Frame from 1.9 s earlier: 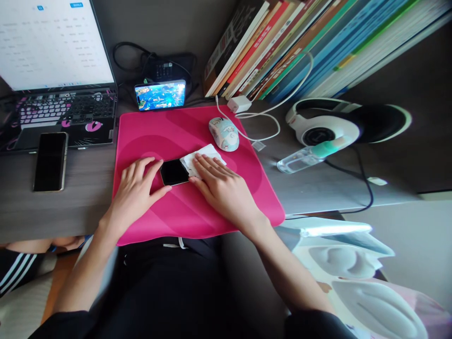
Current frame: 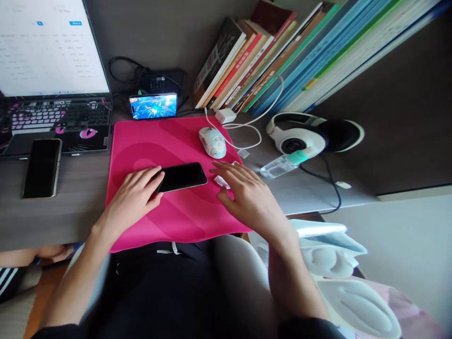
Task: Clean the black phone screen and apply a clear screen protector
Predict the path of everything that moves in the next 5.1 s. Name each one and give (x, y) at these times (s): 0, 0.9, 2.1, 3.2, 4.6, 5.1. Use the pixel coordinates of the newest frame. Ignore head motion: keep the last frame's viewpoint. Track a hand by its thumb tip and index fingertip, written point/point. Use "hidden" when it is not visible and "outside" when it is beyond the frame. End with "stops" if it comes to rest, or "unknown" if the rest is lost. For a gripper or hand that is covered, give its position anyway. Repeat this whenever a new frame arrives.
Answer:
white cleaning wipe: (226, 179) (240, 178) stops
right hand: (222, 184)/(207, 172) (193, 181)/(184, 169) stops

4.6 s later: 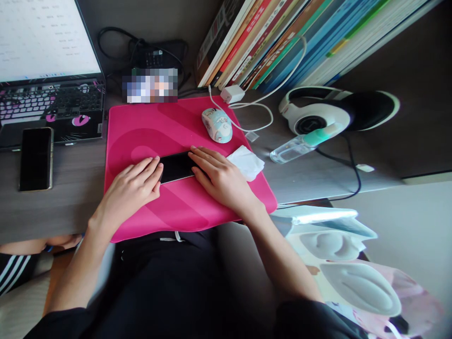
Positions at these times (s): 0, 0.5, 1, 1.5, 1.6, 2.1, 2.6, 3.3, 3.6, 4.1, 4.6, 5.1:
left hand: (154, 182)/(167, 167) (154, 181)/(165, 167) (162, 183)/(165, 168) (160, 183)/(165, 169) (160, 183)/(165, 169) (160, 183)/(165, 168) (160, 181)/(165, 168) (163, 184)/(165, 166) (162, 184)/(163, 166) (162, 184)/(163, 166) (162, 184)/(159, 157) (162, 183)/(159, 158)
right hand: (195, 168)/(184, 154) (195, 168)/(185, 155) (195, 169)/(185, 155) (194, 169)/(185, 155) (195, 169)/(186, 155) (185, 177)/(186, 150) (187, 175)/(193, 143) (191, 174)/(198, 137) (192, 174)/(198, 137) stops

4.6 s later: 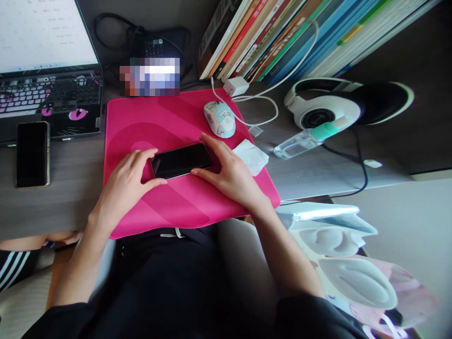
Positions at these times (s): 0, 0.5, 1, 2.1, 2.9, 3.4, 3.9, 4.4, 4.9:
right hand: (193, 169)/(198, 133) (193, 171)/(197, 134) (194, 170)/(196, 137) (193, 170)/(192, 143) stops

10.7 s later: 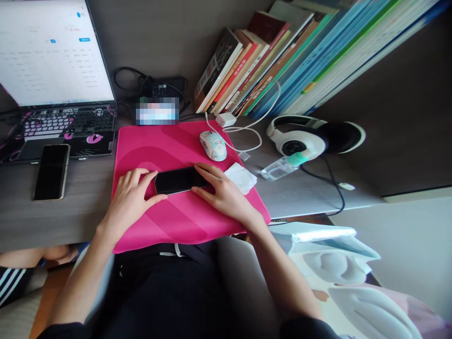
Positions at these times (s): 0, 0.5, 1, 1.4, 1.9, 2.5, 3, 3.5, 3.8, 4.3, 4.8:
white cleaning wipe: (241, 178) (241, 178) (241, 178) (241, 178) (241, 178) (241, 178) (241, 178) (241, 178) (230, 181) (230, 171) (199, 176)
right hand: (194, 187)/(190, 166) (200, 185)/(191, 167) (199, 186)/(190, 166) (200, 184)/(191, 166) (198, 185)/(191, 166) (200, 186)/(187, 171) (172, 200)/(156, 187) (203, 182)/(188, 179) (229, 180)/(216, 173) (232, 174)/(225, 173) (188, 191)/(184, 171)

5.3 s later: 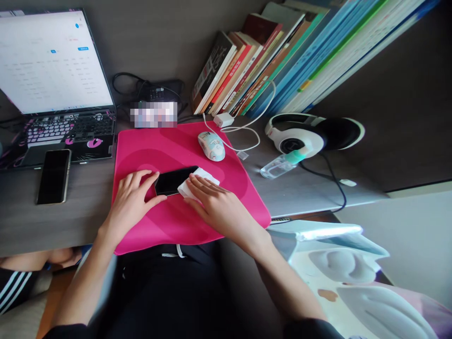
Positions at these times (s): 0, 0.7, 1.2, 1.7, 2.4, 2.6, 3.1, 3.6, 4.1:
white cleaning wipe: (198, 183) (186, 175) (180, 179) (178, 182) (177, 181) (171, 180) (164, 179) (165, 182) (177, 188)
left hand: (162, 197)/(160, 174) (163, 196)/(161, 175) (163, 197)/(161, 175) (162, 197)/(161, 174) (163, 197)/(158, 165) (161, 196)/(157, 165) (160, 197)/(156, 164) (160, 196)/(157, 166) (159, 195)/(162, 170)
right hand: (187, 198)/(183, 181) (175, 193)/(173, 174) (171, 198)/(167, 179) (167, 205)/(164, 184) (164, 205)/(164, 181) (156, 205)/(157, 178) (145, 212)/(150, 179) (151, 220)/(151, 188) (171, 213)/(160, 196)

